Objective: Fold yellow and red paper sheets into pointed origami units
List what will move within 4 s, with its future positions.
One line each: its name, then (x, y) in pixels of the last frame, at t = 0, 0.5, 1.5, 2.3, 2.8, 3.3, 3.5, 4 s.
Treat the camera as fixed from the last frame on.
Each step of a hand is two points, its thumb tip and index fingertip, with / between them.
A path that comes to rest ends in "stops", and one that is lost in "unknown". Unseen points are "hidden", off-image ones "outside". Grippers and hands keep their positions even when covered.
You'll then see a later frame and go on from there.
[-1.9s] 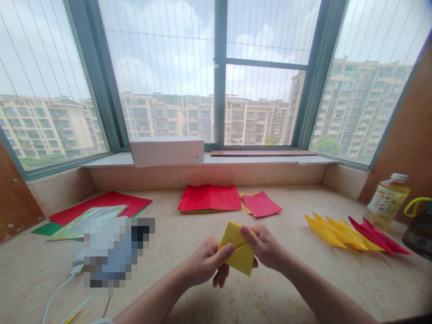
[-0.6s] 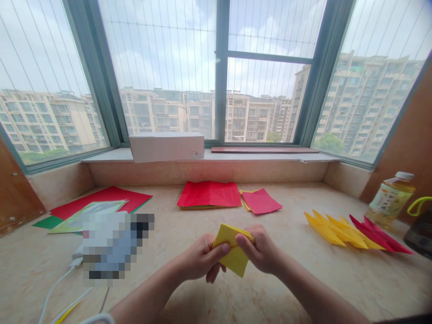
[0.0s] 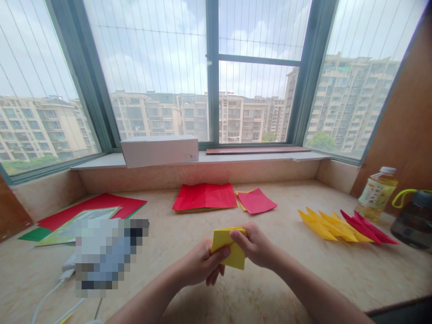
yellow origami paper boat: (228, 248) (220, 228) (220, 260) (221, 259) (221, 258) (222, 253) (223, 249) (228, 227)
left hand: (229, 248)/(222, 275) (224, 233)/(226, 248) (225, 234)/(221, 243) (222, 231)/(221, 239) (223, 231)/(222, 240) (223, 226)/(223, 236) (219, 223)/(219, 233) (220, 235)/(213, 222)
right hand: (229, 234)/(239, 249) (225, 232)/(226, 243) (220, 249)/(218, 253) unknown

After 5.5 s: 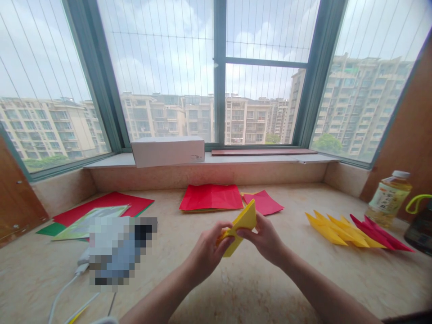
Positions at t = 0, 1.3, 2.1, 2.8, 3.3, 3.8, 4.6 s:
yellow origami paper boat: (241, 226) (239, 234) (237, 218) (228, 210) (229, 221) (229, 228) (240, 221)
left hand: (234, 237)/(234, 230) (244, 253)/(246, 264) (242, 246)/(242, 257) (237, 235)/(235, 245) (239, 236)/(237, 234) (231, 228)/(231, 226) (242, 246)/(240, 224)
right hand: (237, 231)/(239, 224) (239, 243)/(230, 241) (239, 229)/(233, 238) (239, 224)/(233, 214) (237, 227)/(238, 204) (241, 227)/(234, 217) (243, 223)/(242, 230)

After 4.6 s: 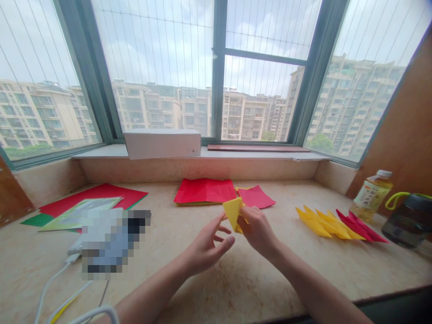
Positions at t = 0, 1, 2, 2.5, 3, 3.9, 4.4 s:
yellow origami paper boat: (234, 214) (206, 210) (295, 185) (291, 183) (282, 182) (289, 184) (290, 179)
left hand: (235, 237)/(234, 216) (203, 208)/(206, 206) (193, 201)/(195, 212) (196, 202)/(196, 214) (198, 203)/(200, 216) (197, 206)/(196, 217) (196, 206)/(195, 215)
right hand: (236, 216)/(235, 222) (230, 226)/(228, 225) (298, 192)/(300, 189) (296, 186)/(298, 183) (276, 182)/(276, 179) (297, 188)/(298, 185) (300, 189)/(301, 186)

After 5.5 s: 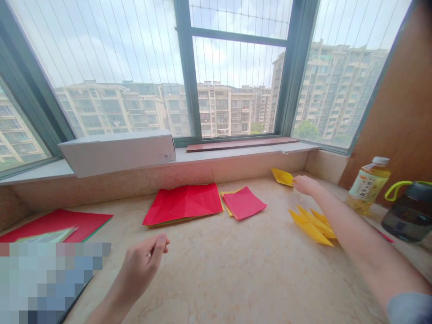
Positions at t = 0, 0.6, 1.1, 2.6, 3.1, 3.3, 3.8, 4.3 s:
large creased red paper sheet: (184, 203) (184, 203) hidden (208, 251) (204, 254) (207, 252) (203, 244) (200, 246)
left hand: (166, 237)/(168, 248) (168, 242)/(167, 264) (170, 245)/(172, 264) (170, 249)/(179, 236) (169, 247)/(182, 244) (168, 250)/(176, 224) (156, 239)/(160, 228) (158, 232)/(165, 229)
right hand: (294, 185)/(294, 186) (215, 208)/(214, 200) unknown

